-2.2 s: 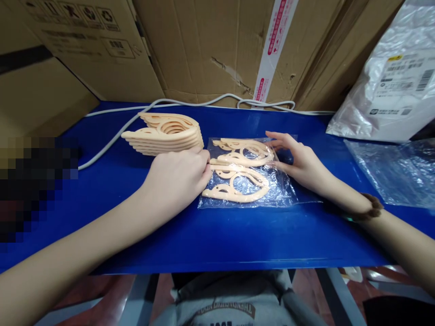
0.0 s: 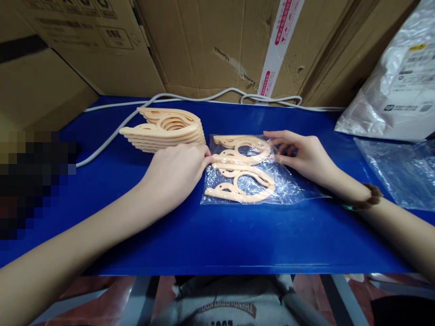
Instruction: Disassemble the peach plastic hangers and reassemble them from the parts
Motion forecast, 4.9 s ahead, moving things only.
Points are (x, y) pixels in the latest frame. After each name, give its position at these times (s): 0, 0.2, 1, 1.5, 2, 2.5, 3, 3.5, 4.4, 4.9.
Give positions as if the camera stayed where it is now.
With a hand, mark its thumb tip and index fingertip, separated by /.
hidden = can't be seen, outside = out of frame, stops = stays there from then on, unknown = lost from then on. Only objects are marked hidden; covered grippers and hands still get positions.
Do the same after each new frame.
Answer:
peach folding hanger: (164, 121) (164, 121) (164, 121) (164, 121) (164, 122) (210, 122) (253, 164) (253, 164) (318, 144) (313, 166)
left hand: (210, 156)/(205, 160) (209, 156)/(205, 161) (208, 156)/(205, 160) (218, 141)/(212, 103) (156, 134)/(159, 87) (213, 149)/(206, 79) (248, 190)/(257, 136) (244, 187)/(252, 134) (243, 198)/(259, 143) (239, 199)/(250, 154)
right hand: (268, 157)/(263, 134) (271, 155)/(262, 134) (270, 155)/(261, 134) (285, 148)/(274, 127) (285, 150)/(276, 132) (292, 140)/(283, 131) (285, 156)/(272, 139) (283, 159)/(274, 144) (309, 166)/(309, 104) (319, 185)/(305, 122)

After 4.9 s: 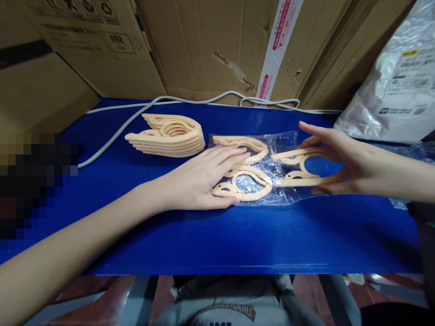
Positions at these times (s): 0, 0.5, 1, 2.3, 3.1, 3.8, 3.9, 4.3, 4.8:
peach folding hanger: (309, 168) (269, 180) (253, 181) (241, 180) stops
left hand: (237, 200)/(248, 155) (233, 188)/(234, 164) (206, 199)/(187, 203) (210, 200)/(195, 204) (204, 202)/(196, 205) (176, 139)/(177, 73) (172, 137)/(168, 74) (220, 206)/(240, 144) (220, 197)/(236, 153)
right hand: (315, 186)/(301, 125) (299, 199)/(277, 145) (287, 197)/(267, 147) (276, 189)/(261, 151) (273, 189)/(258, 155) (273, 189)/(258, 156) (273, 190)/(259, 157) (273, 190)/(258, 159) (272, 187)/(258, 158)

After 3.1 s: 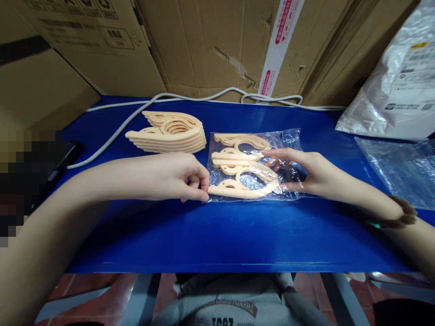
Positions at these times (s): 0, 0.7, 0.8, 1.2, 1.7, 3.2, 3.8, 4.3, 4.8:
peach folding hanger: (167, 125) (167, 125) (167, 125) (167, 125) (167, 125) (173, 125) (260, 167) (256, 168) (262, 171)
clear plastic bag with hangers: (254, 167) (254, 167) (254, 167) (254, 167) (253, 166) (264, 169) stops
left hand: (206, 200)/(198, 203) (178, 137)/(178, 68) (173, 135)/(168, 69) (222, 205)/(242, 142) (222, 195)/(238, 150) (179, 140)/(174, 99) (255, 193)/(262, 137) (250, 190)/(254, 138) (260, 191)/(259, 141)
right hand: (275, 187)/(260, 153) (276, 187)/(261, 154) (276, 188)/(261, 155) (276, 189)/(260, 157) (275, 185)/(260, 155) (292, 158)/(276, 137) (288, 160)/(281, 141) (285, 164)/(279, 145) (265, 198)/(264, 145)

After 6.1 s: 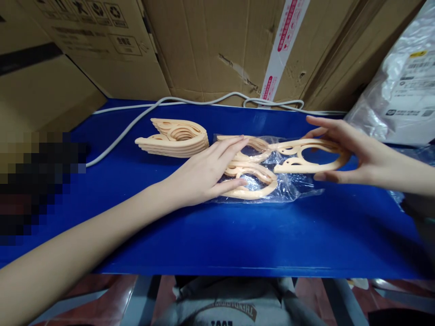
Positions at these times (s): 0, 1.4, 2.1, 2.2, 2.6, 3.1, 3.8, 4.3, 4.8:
peach folding hanger: (311, 156) (316, 154) (282, 159) (271, 161) (261, 163) (257, 163) (251, 159) stops
left hand: (247, 182)/(252, 140) (248, 182)/(253, 148) (248, 176)/(248, 139) (245, 170)/(247, 136) (215, 161)/(235, 137) (218, 164)/(236, 137) (227, 119)/(234, 109) (237, 111)/(240, 113) (239, 117)/(244, 106)
right hand: (313, 173)/(305, 120) (318, 167)/(307, 121) (298, 175)/(290, 129) (288, 181)/(279, 135) (294, 181)/(283, 134) (289, 178)/(279, 136) (279, 174)/(271, 137) (276, 174)/(269, 137) (281, 175)/(275, 135)

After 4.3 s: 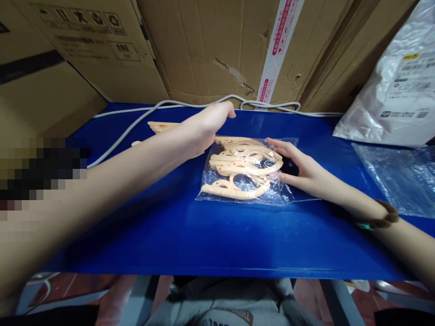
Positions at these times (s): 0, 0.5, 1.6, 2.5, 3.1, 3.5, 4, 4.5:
clear plastic bag with hangers: (249, 169) (247, 169) (247, 174) (266, 188) (256, 180) (254, 177) (238, 134) (234, 120)
left hand: (233, 114)/(236, 115) (234, 120)/(239, 109) (242, 172)/(249, 148) (275, 228)/(289, 189) (276, 226)/(275, 210) (271, 215)/(278, 210) (257, 175)/(255, 152) (265, 167)/(251, 139)
right hand: (271, 176)/(264, 139) (275, 177)/(269, 137) (283, 169)/(273, 143) (294, 147)/(287, 130) (272, 185)/(259, 162) (267, 184)/(253, 159) (249, 138)/(241, 123) (243, 120)/(245, 101)

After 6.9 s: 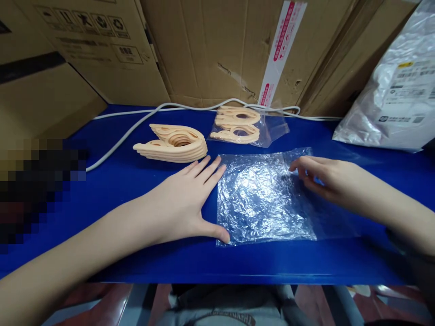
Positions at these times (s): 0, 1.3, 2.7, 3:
empty clear plastic bag: (272, 197) (277, 189) (269, 192) (267, 196)
left hand: (232, 241)/(226, 165) (227, 217)/(239, 161) (225, 224)/(232, 160) (227, 198)/(246, 145)
right hand: (299, 177)/(294, 176) (292, 187)/(313, 187) (312, 204)/(282, 171) (309, 204)/(281, 184)

